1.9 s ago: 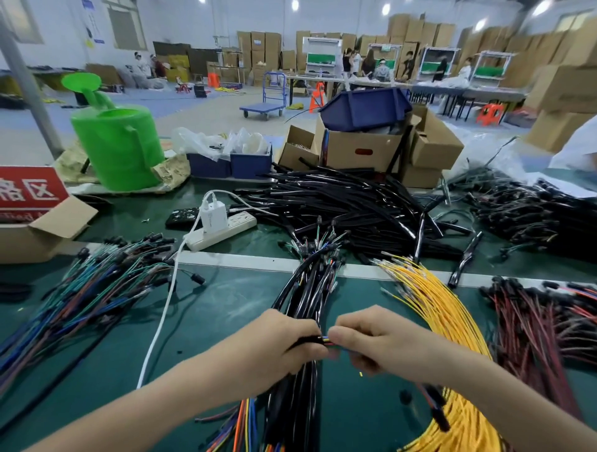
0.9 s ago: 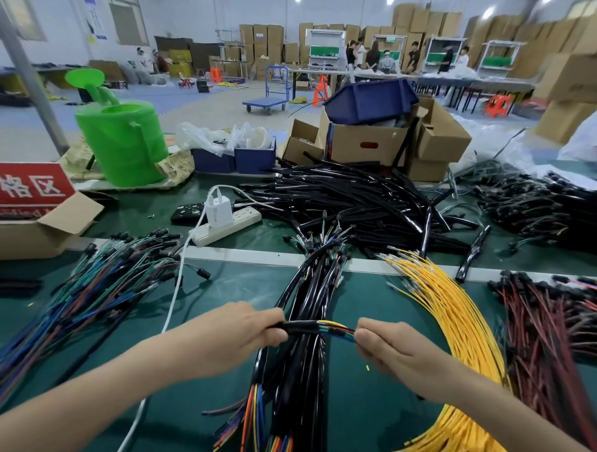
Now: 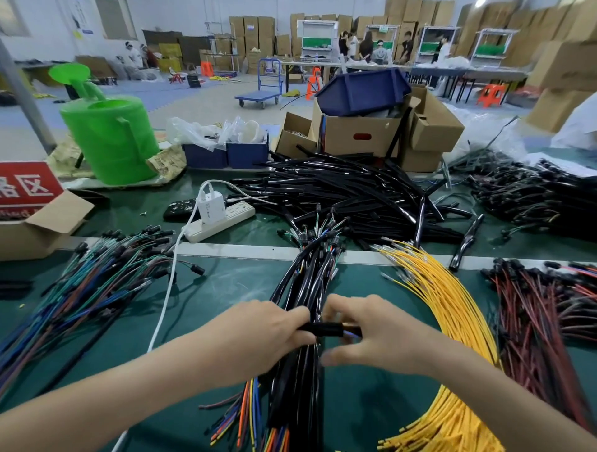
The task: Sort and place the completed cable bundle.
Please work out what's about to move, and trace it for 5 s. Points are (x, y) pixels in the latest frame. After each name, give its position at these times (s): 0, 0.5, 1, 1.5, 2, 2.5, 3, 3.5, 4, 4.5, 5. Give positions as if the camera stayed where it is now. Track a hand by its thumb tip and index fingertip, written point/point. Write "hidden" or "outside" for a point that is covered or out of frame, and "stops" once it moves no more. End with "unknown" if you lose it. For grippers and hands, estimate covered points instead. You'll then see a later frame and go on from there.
black-sleeved cable bundle: (317, 329) (322, 328) (312, 299) (332, 326) (307, 298) (301, 328) (318, 303) stops
blue and green wire bunch: hidden hidden hidden hidden hidden hidden (77, 306) (71, 254) (284, 267) (289, 299) (294, 261)
left hand: (313, 336)/(295, 330) (319, 333)/(294, 332) (252, 329)/(262, 337) (263, 369)/(274, 383) (281, 379)/(287, 373) (129, 295)/(123, 284) (113, 293)/(112, 295) (79, 172)/(98, 180) (300, 263)/(316, 255) (285, 319)/(292, 274) (239, 353)/(247, 380)
right hand: (312, 362)/(332, 330) (347, 336)/(367, 338) (387, 284)/(394, 280) (443, 234)/(419, 245) (326, 216)/(343, 207) (299, 282)/(319, 256) (298, 284)/(318, 257) (300, 284)/(319, 257) (320, 260)/(299, 248) (305, 275)/(309, 280) (377, 158)/(357, 152)

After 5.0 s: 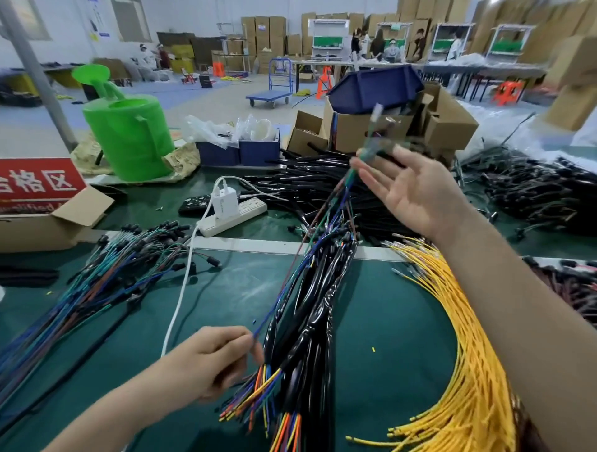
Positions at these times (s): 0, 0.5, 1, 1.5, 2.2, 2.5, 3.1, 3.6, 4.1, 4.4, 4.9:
blue and green wire bunch: (308, 252) (357, 277) (357, 280) (348, 270) (349, 272) (357, 275) (353, 275) (355, 275) (347, 272) stops
yellow wire: hidden hidden hidden (423, 277) (350, 279) (361, 273) (356, 273) (360, 273) (350, 274) stops
red and black wire pair: hidden hidden hidden hidden hidden hidden hidden (550, 359) (519, 210) (422, 237) (426, 285)
left hand: (254, 338)/(262, 364) (335, 332)/(348, 337) (334, 336)/(348, 342) (334, 330)/(334, 338) (332, 332)/(353, 329) (334, 341)/(355, 337) (327, 335)/(336, 339) (329, 334)/(341, 342) (329, 332)/(336, 341) stops
right hand: (390, 152)/(370, 146) (452, 306)/(453, 306) (455, 299)/(448, 300) (450, 174)/(441, 179) (385, 208)/(371, 202) (400, 211)/(387, 197) (529, 355)/(548, 342) (545, 274)/(546, 270) (519, 96)/(501, 108) (424, 123)/(408, 142) (423, 159)/(413, 162)

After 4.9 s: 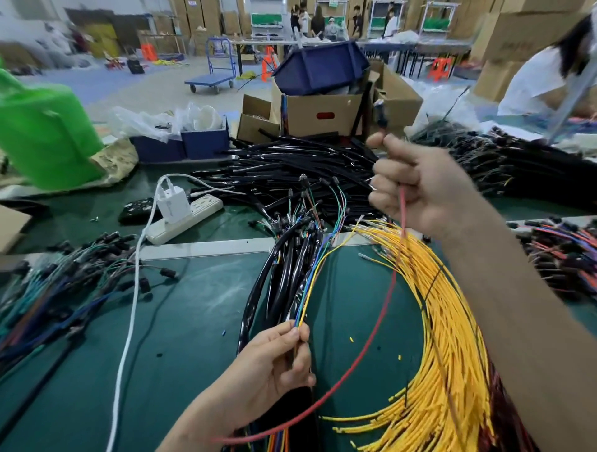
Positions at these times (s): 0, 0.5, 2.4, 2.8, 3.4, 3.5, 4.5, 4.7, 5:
blue and green wire bunch: (314, 264) (314, 271) (321, 264) (323, 266) (318, 271) (319, 267) (323, 274) (329, 274) (361, 271)
yellow wire: (319, 264) (317, 273) (330, 263) (331, 265) (326, 268) (325, 270) (326, 276) (328, 287) hidden
red and black wire pair: (396, 270) (321, 276) (326, 273) (326, 273) (322, 281) (320, 283) (324, 288) (328, 293) hidden
orange and blue wire pair: hidden hidden outside outside (412, 211) (375, 247) (341, 282) (350, 289) (372, 269)
left hand: (305, 330)/(309, 339) (305, 335)/(325, 322) (284, 325)/(317, 324) (303, 334)/(335, 333) (305, 339)/(316, 350) (308, 338)/(318, 348) (309, 345)/(322, 351) (310, 340)/(323, 357) (297, 324)/(307, 347)
right hand: (381, 140)/(371, 144) (338, 202)/(324, 202) outside outside (454, 136)/(439, 165) (404, 167)/(397, 195) (337, 254)/(344, 272) (339, 248)/(349, 245) (298, 326)/(291, 321)

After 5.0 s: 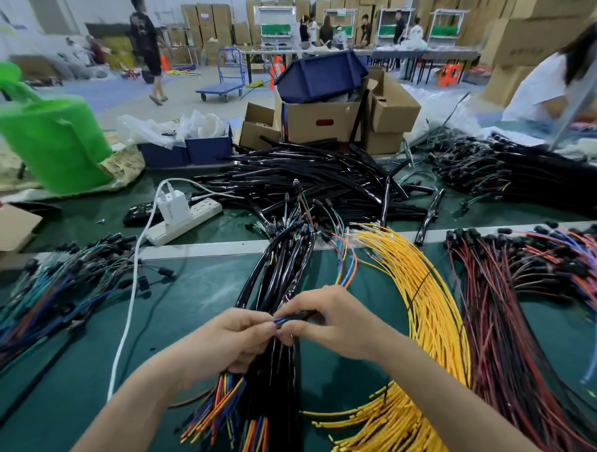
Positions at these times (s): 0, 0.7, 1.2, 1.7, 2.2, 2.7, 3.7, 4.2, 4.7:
blue and green wire bunch: (342, 270) (355, 277) (357, 279) (356, 274) (353, 268) (372, 278) (378, 272) (377, 275) (378, 265)
orange and blue wire pair: (353, 268) (365, 275) (366, 278) (364, 275) (360, 267) (377, 277) (382, 272) (382, 275) (382, 266)
black cable sleeve: hidden hidden hidden hidden hidden hidden (295, 141) (277, 174) (267, 312)
left hand: (278, 320)/(287, 342) (251, 305)/(252, 292) (272, 313)/(280, 303) (279, 328)/(290, 306) (282, 331)/(289, 306) (277, 257)/(286, 248) (262, 139)/(262, 134) (260, 188)/(270, 176) (288, 310)/(291, 317)
right hand: (281, 322)/(276, 317) (291, 310)/(282, 295) (285, 319)/(277, 306) (296, 317)/(291, 306) (299, 314)/(296, 303) (306, 318)/(303, 309) (303, 322)/(305, 317) (309, 318)/(306, 314) (311, 305)/(309, 299)

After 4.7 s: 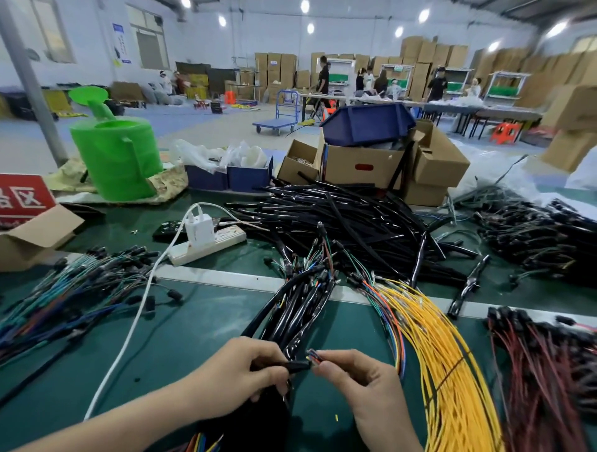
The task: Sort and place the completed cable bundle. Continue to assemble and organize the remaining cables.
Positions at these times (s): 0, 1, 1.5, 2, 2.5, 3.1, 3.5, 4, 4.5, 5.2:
blue and green wire bunch: (397, 340) (395, 344) (396, 349) (397, 351) (387, 348) (304, 340) (282, 337) (290, 328) (305, 350) (319, 382)
orange and blue wire pair: (403, 343) (400, 347) (401, 351) (403, 353) (393, 351) hidden hidden hidden hidden hidden
black cable sleeve: (261, 368) (270, 364) (271, 369) (219, 378) (228, 399) (169, 425) (160, 425) (150, 415) (161, 398) (214, 386)
left hand: (286, 371)/(287, 381) (299, 367)/(310, 372) (299, 374)/(308, 373) (305, 392)/(310, 392) (317, 381)/(310, 394) (280, 356)/(277, 384) (254, 355)/(245, 386) (229, 350)/(232, 385) (259, 351)/(259, 388) (281, 384)/(299, 382)
right hand: (313, 371)/(311, 364) (316, 372)/(309, 368) (314, 374)/(309, 376) (317, 389)/(318, 386) (339, 354)/(335, 356) (283, 302)/(287, 313) (302, 287)/(318, 321) (312, 288)/(331, 320) (327, 311)/(322, 320) (333, 338)/(353, 380)

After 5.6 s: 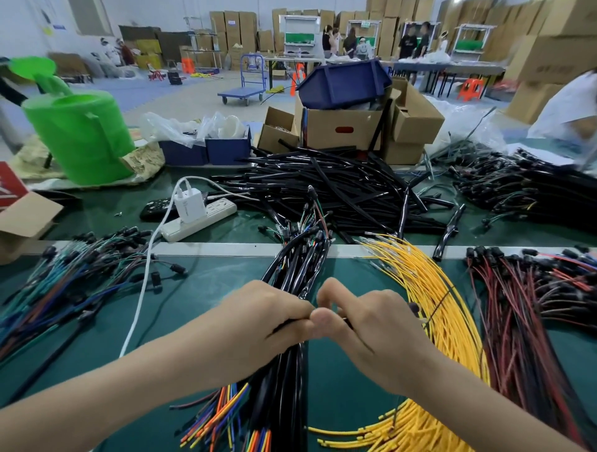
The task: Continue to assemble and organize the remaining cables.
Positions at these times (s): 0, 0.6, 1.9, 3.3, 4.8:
black cable sleeve: (247, 329) (247, 328) (291, 344) (298, 314) hidden
left hand: (328, 321)/(304, 334) (285, 319)/(272, 333) (320, 337)/(312, 355) (97, 280)/(92, 258) (182, 328)/(191, 340)
right hand: (316, 312)/(323, 313) (345, 318)/(356, 309) (355, 316)/(385, 321) (270, 287)/(292, 252) (371, 242)/(352, 249)

